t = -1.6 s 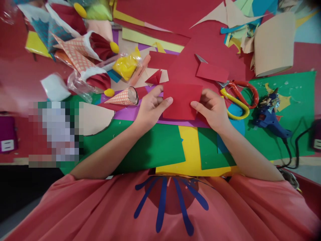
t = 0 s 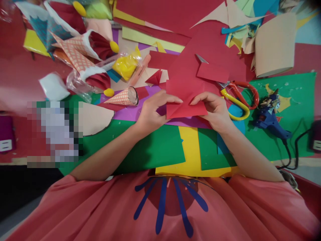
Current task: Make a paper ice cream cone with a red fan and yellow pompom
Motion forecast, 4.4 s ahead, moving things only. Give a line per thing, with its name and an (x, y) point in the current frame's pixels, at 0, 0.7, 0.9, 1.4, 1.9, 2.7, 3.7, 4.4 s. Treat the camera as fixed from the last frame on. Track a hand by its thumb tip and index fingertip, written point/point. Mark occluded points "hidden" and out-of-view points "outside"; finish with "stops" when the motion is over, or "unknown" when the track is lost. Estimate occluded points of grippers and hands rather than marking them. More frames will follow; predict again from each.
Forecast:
creased red paper square: (186, 100) (185, 104) (185, 103) (185, 102) (184, 106) (184, 108) (184, 115) (184, 116)
left hand: (180, 110)/(181, 104) (183, 114)/(183, 106) (183, 113)/(184, 106) (180, 108)/(177, 98) (179, 107)/(178, 95) (178, 107)/(179, 99) (179, 113)/(183, 108) (182, 112)/(180, 98)
right hand: (191, 112)/(191, 106) (187, 115)/(185, 108) (187, 113)/(187, 108) (190, 106)/(196, 111) (187, 109)/(197, 103) (188, 107)/(188, 100) (187, 110)/(188, 112) (184, 118)/(193, 121)

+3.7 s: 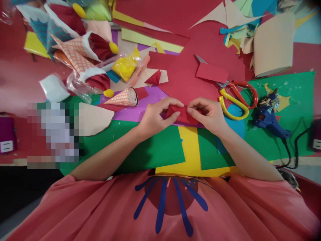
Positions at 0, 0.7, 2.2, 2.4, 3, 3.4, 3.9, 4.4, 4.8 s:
creased red paper square: (183, 115) (183, 116) (182, 112) (182, 112) (182, 112) (181, 113) (182, 109) (176, 101) (176, 101)
left hand: (178, 113)/(182, 108) (181, 112)/(179, 98) (182, 106)/(170, 113) (181, 104)/(168, 110) (177, 101)/(167, 107) (176, 97)/(167, 105) (185, 109)/(173, 115) (179, 101)/(167, 110) (179, 100)/(159, 111)
right hand: (186, 110)/(187, 112) (184, 118)/(192, 121) (185, 111)/(192, 116) (184, 112)/(192, 116) (184, 113)/(191, 117) (184, 114)/(191, 118) (185, 111)/(191, 114) (183, 113)/(189, 122) (180, 115)/(188, 123)

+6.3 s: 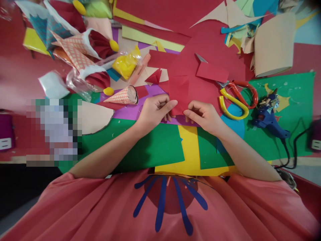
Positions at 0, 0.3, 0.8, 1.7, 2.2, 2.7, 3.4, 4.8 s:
creased red paper square: (179, 96) (179, 98) (187, 111) (190, 109) (190, 109) (188, 94) (191, 103) (184, 106)
left hand: (182, 100)/(167, 111) (181, 102)/(167, 112) (191, 116)/(174, 123) (186, 119)/(180, 122) (188, 119)/(178, 123) (185, 106)/(173, 115) (180, 112)/(179, 104) (181, 106)/(177, 104)
right hand: (180, 112)/(189, 117) (180, 115)/(190, 113) (188, 114)/(176, 107) (192, 105)/(180, 89) (193, 101)/(181, 88) (199, 94)/(195, 72) (184, 108)/(184, 105) (187, 107)/(183, 104)

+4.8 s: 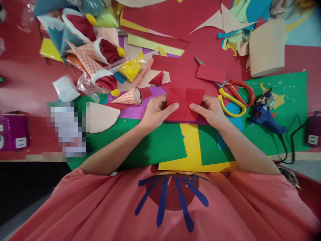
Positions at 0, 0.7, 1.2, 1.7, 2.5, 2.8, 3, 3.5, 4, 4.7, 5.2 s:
creased red paper square: (185, 104) (184, 99) (186, 97) (186, 97) (181, 100) (183, 100) (183, 101) (183, 100) (183, 97) (184, 107) (183, 111)
left hand: (183, 104)/(179, 103) (180, 99)/(178, 98) (52, 119)/(35, 102) (130, 112)/(125, 87) (178, 107)/(177, 99) (177, 107)/(176, 102) (178, 110)/(175, 102) (175, 105)/(175, 104) (176, 105)/(172, 106) (177, 108)/(179, 100) (179, 109)/(182, 104)
right hand: (188, 105)/(184, 103) (191, 102)/(183, 99) (192, 100)/(185, 97) (195, 99)/(185, 97) (189, 107)/(184, 98) (187, 114)/(186, 97) (187, 116)/(186, 103) (185, 110)/(185, 102) (187, 106)/(192, 108) (186, 107)/(187, 101) (184, 109)/(185, 108)

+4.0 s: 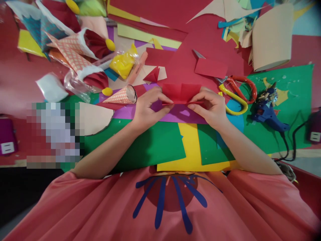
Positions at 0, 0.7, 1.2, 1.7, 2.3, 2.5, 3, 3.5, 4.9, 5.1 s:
creased red paper square: (181, 95) (182, 106) (181, 110) (180, 112) (181, 113) (181, 113) (181, 110) (181, 110) (183, 103) (182, 105)
left hand: (173, 104)/(169, 104) (175, 106)/(176, 98) (177, 108)/(180, 103) (177, 109)/(182, 106) (178, 109)/(182, 106) (179, 109)/(182, 105) (175, 105)/(179, 100) (176, 105)/(179, 100) (182, 103)/(171, 106) (181, 101)/(170, 105)
right hand: (186, 105)/(190, 107) (184, 106)/(185, 99) (182, 108)/(183, 107) (181, 108)/(182, 110) (181, 108)/(183, 111) (181, 108)/(184, 112) (184, 105)/(187, 109) (184, 105)/(187, 109) (185, 105)/(193, 108) (184, 107)/(192, 109)

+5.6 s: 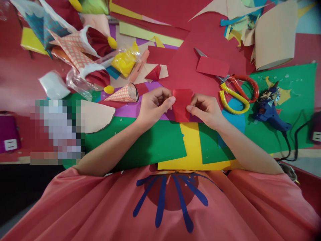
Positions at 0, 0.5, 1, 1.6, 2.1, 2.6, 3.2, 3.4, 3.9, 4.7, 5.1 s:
creased red paper square: (182, 106) (180, 107) (180, 108) (186, 99) (185, 98) (188, 94) (194, 88) (194, 88) (187, 95) (190, 98) (192, 100)
left hand: (182, 96)/(171, 102) (177, 94)/(168, 103) (175, 92)/(167, 99) (183, 100)/(172, 109) (184, 99)/(172, 107) (185, 100)/(173, 107) (180, 105)/(174, 111) (179, 104)/(171, 110) (183, 101)/(166, 110) (184, 104)/(169, 113) (185, 105)/(173, 111)
right hand: (182, 108)/(192, 111) (180, 112)/(191, 113) (180, 114)/(191, 114) (188, 100)/(197, 105) (187, 100)/(196, 105) (191, 95)/(199, 101) (197, 87)/(204, 97) (197, 88)/(205, 98) (190, 96)/(195, 103) (204, 85)/(199, 100) (188, 103)/(191, 104)

